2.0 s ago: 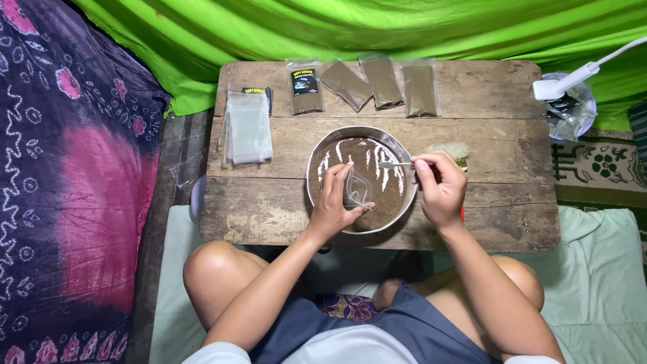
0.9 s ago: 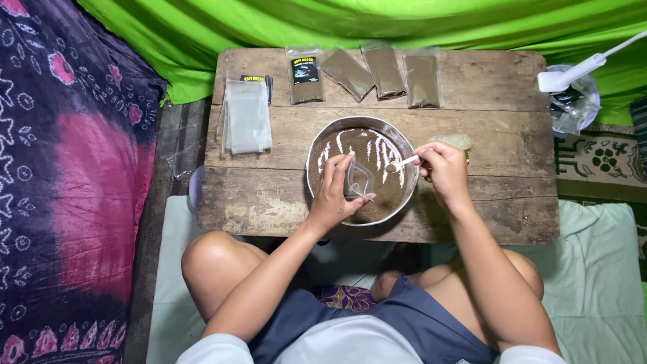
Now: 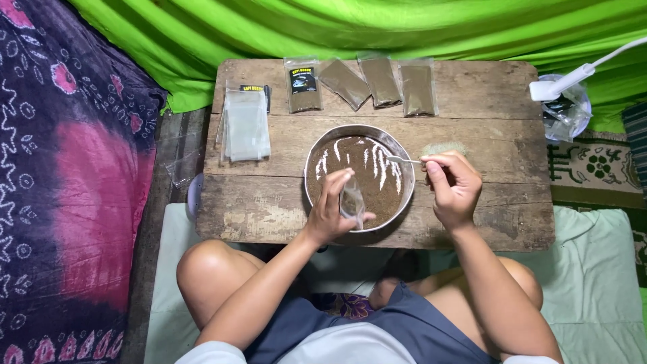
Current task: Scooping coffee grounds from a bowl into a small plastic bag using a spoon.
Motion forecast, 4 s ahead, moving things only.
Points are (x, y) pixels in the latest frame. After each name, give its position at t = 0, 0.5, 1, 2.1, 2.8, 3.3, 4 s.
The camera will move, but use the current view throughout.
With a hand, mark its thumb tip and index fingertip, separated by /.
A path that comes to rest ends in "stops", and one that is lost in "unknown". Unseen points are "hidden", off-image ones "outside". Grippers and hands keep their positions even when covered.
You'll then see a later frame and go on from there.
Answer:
small clear plastic bag: (352, 200) (353, 213) (330, 189) (351, 216) (361, 217) (352, 199) (361, 197)
small white plastic spoon: (403, 160) (383, 197) (386, 194) (387, 194) (381, 196) (394, 180) (362, 190)
left hand: (376, 214)/(352, 172) (379, 228)/(352, 187) (345, 185)/(313, 157) (373, 223)/(346, 187) (380, 229)/(360, 187) (373, 213)/(347, 170) (377, 210)/(355, 169)
right hand: (429, 159)/(421, 159) (389, 191)/(386, 191) (393, 190)/(390, 189) (395, 189)/(392, 189) (386, 194)/(383, 194) (412, 168)/(404, 169) (376, 197)/(370, 194)

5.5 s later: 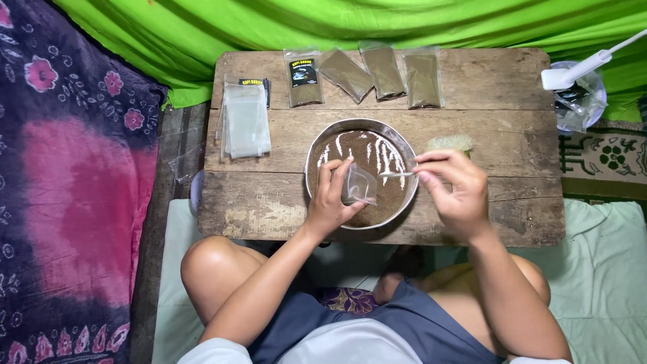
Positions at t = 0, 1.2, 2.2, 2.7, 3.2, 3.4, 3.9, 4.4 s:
small clear plastic bag: (360, 185) (357, 186) (367, 191) (367, 192) (370, 191) (371, 192) (372, 192) (362, 188)
small white plastic spoon: (398, 174) (379, 194) (374, 184) (371, 195) (371, 193) (374, 194) (382, 189) (393, 176)
left hand: (367, 198)/(354, 158) (372, 202)/(352, 159) (377, 206)/(363, 164) (375, 207)/(366, 165) (375, 208)/(367, 163) (375, 209)/(370, 166) (374, 209)/(368, 164) (374, 204)/(353, 180)
right hand: (418, 171)/(412, 172) (384, 192)/(380, 192) (390, 183)/(385, 185) (382, 196)/(380, 196) (384, 195)/(382, 195) (384, 195)/(387, 199) (395, 186)/(392, 188) (405, 173)/(403, 171)

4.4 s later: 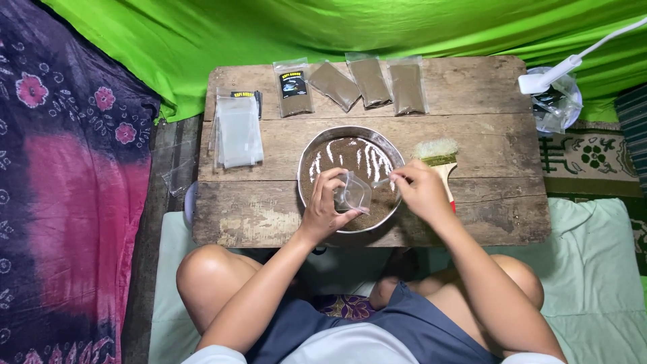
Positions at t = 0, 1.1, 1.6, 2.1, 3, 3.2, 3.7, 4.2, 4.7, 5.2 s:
small white plastic spoon: (383, 182) hidden (371, 192) (367, 193) (369, 176) (365, 188) (372, 195) (377, 188) (379, 186) (379, 179)
right hand: (395, 178)/(393, 176) (368, 214)/(369, 210) (374, 194)/(377, 196) (368, 195)/(368, 196) (376, 182)/(373, 180) (371, 189)/(367, 187) (376, 193)/(376, 192) (383, 185)/(382, 185) (388, 181)/(386, 181) (383, 175)/(381, 176)

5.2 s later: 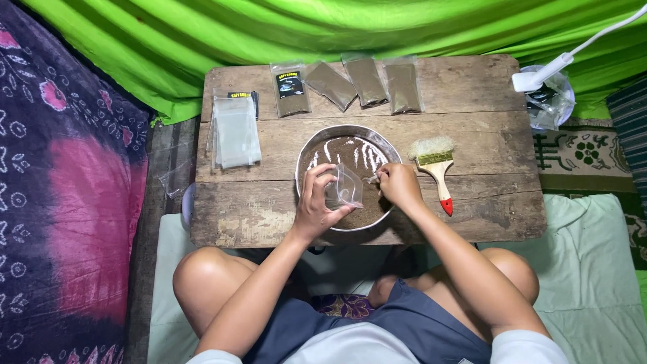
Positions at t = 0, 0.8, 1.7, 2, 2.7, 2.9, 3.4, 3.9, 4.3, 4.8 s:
small white plastic spoon: (375, 179) (365, 188) (387, 171) (391, 167) (355, 186) (358, 185) (379, 185) (366, 206) (375, 194) (390, 176)
right hand: (378, 176)/(377, 177) (367, 191)/(368, 194) (400, 161)/(395, 162) (406, 157)/(400, 159) (368, 188)/(364, 187) (371, 183)/(365, 184) (391, 177)/(389, 177) (372, 201)/(374, 203) (387, 186)/(384, 188) (409, 168)/(404, 171)

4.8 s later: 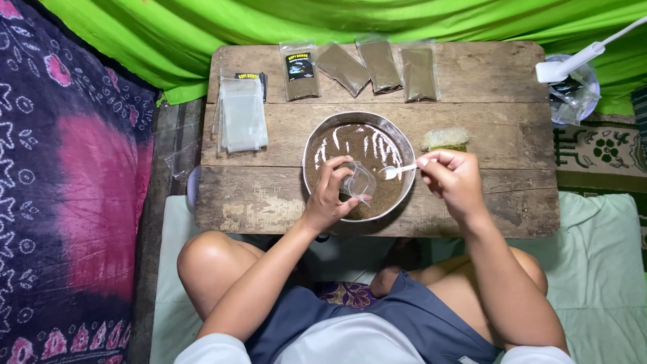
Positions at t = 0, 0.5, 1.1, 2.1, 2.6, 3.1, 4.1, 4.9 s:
small clear plastic bag: (358, 182) (354, 181) (354, 180) (357, 181) (352, 176) (351, 173) (346, 174) (351, 178)
small white plastic spoon: (401, 169) (400, 162) (384, 191) (355, 186) (400, 159) (396, 168) (390, 181) (378, 193)
left hand: (369, 196)/(352, 175) (366, 194)/(347, 173) (366, 195)/(347, 174) (365, 196)/(353, 174) (365, 190)/(345, 169) (364, 188)/(344, 167) (362, 186)/(339, 168) (366, 191)/(345, 172)
right hand: (422, 161)/(416, 163) (423, 156)/(418, 162) (389, 185)/(389, 188) (371, 190)/(366, 190) (421, 154)/(416, 156) (364, 200)/(372, 205) (398, 176)/(400, 176) (385, 187)/(384, 188)

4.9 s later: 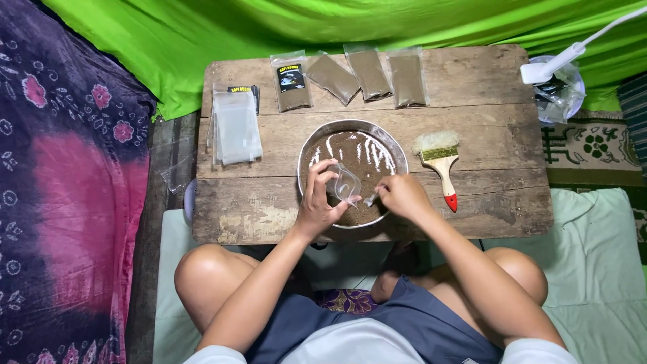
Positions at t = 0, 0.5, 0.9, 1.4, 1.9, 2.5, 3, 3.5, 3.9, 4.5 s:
small white plastic spoon: (373, 197) (380, 181) (393, 167) (381, 166) (366, 192) (396, 163) (377, 161) (406, 143) (381, 157) (370, 181)
right hand: (380, 191)/(379, 192) (394, 173)/(387, 173) (411, 160)/(405, 160) (400, 163)/(396, 165) (373, 187)/(372, 188) (412, 154)/(405, 155) (399, 156)/(395, 159) (431, 140)/(423, 140) (396, 151)/(391, 150) (375, 176)/(375, 176)

